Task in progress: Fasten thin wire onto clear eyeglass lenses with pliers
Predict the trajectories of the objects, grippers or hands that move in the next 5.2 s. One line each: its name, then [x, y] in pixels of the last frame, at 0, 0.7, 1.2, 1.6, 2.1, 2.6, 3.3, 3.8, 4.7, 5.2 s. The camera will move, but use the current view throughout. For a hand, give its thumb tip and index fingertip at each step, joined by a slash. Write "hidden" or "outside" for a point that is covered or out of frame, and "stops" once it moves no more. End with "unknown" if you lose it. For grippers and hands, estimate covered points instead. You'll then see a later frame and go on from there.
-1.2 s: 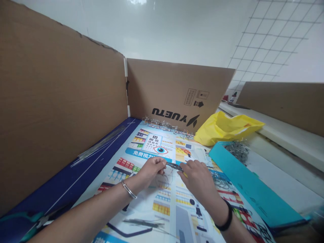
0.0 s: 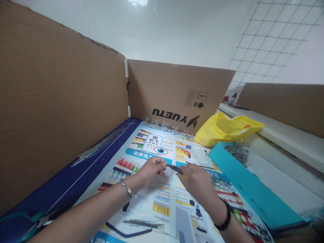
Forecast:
left hand: [168, 165]/[165, 167] [168, 166]/[166, 167] [168, 165]/[165, 168] [167, 166]/[165, 169] [166, 166]/[165, 168] [165, 167]/[164, 168] [163, 170]/[163, 172] [163, 168]/[163, 171] [163, 165]/[164, 168] [162, 167]/[164, 171]

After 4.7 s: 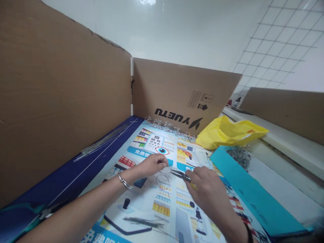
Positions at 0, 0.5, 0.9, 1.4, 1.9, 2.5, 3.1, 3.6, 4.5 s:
needle-nose pliers with black and yellow handles: [183, 175] [180, 174] [192, 171] [190, 176] [189, 174] [185, 174] [188, 172] [187, 173] [185, 175]
clear eyeglass lens with thin wire: [164, 175] [164, 177] [163, 173] [165, 177] [165, 178] [164, 177] [163, 176] [166, 177] [168, 182]
left hand: [165, 165]/[167, 168] [164, 167]/[166, 171] [166, 163]/[164, 166] [166, 169]/[165, 171] [165, 170]/[166, 173] [162, 165]/[165, 169] [166, 164]/[165, 167] [167, 168]/[166, 169] [172, 174]/[173, 174]

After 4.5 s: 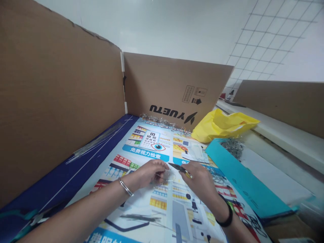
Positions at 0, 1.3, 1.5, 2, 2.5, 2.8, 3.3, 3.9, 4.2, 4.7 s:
needle-nose pliers with black and yellow handles: [180, 169] [176, 173] [176, 173] [175, 175] [174, 175] [175, 175] [176, 174] [175, 170] [180, 169] [182, 169]
left hand: [167, 170]/[168, 169] [162, 174]/[164, 170] [163, 175]/[165, 171] [164, 175]/[164, 170] [163, 176]/[163, 170] [164, 176]/[164, 171] [166, 171]/[164, 171] [168, 174]/[165, 175] stops
right hand: [183, 171]/[181, 168] [176, 175]/[176, 174] [176, 175]/[175, 174] [175, 177]/[175, 178] [174, 178]/[175, 183] [173, 178]/[175, 183] [175, 177]/[175, 179] [171, 176]/[173, 179] [175, 173]/[177, 178] [172, 173]/[177, 177]

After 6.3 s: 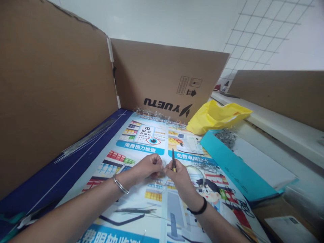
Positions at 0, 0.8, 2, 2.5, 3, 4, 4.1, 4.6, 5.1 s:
needle-nose pliers with black and yellow handles: [174, 162] [175, 161] [173, 163] [174, 162] [174, 162] [170, 171] [170, 171] [174, 163] [175, 164]
left hand: [164, 168]/[160, 165] [161, 168]/[160, 163] [160, 162]/[158, 166] [158, 163]/[159, 166] [160, 161]/[159, 164] [159, 158]/[158, 162] [159, 158]/[158, 162] [161, 160]/[159, 164] [159, 161]/[159, 165]
right hand: [165, 169]/[170, 169] [167, 168]/[167, 166] [166, 169]/[166, 169] [165, 169]/[167, 169] [166, 168]/[167, 168] [173, 174]/[172, 174] [172, 174]/[172, 175] [168, 167]/[170, 172] [170, 168]/[171, 172]

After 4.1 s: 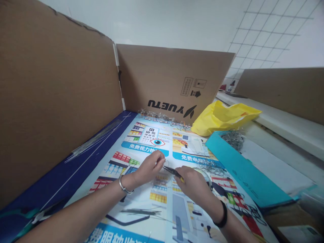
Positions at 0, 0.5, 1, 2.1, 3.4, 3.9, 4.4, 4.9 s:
needle-nose pliers with black and yellow handles: [175, 173] [179, 164] [180, 165] [180, 166] [174, 174] stops
right hand: [177, 176]/[177, 177] [173, 169]/[174, 173] [174, 170]/[176, 174] [174, 170]/[176, 174] [174, 177]/[176, 179] stops

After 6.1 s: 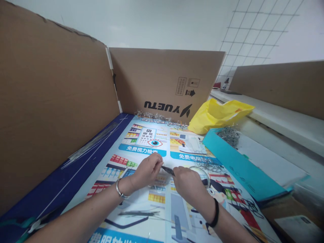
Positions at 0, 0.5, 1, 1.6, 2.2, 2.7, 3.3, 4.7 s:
needle-nose pliers with black and yellow handles: [171, 171] [172, 173] [173, 173] [171, 172] [170, 171] [171, 172] [173, 172] [175, 165]
clear eyeglass lens with thin wire: [159, 178] [159, 176] [158, 174] [159, 177] [160, 177] [159, 175] [157, 172] [162, 170]
left hand: [160, 162]/[160, 167] [162, 160]/[160, 165] [161, 159]/[158, 163] [161, 160]/[159, 164] [160, 160]/[160, 164] [161, 159]/[158, 164] [160, 157]/[157, 161] [163, 162]/[161, 164]
right hand: [177, 175]/[176, 177] [174, 176]/[176, 178] [173, 176]/[176, 179] [176, 176]/[176, 177] [182, 177]/[177, 177] [177, 176]/[176, 178] [174, 175]/[175, 179] [169, 172]/[170, 174]

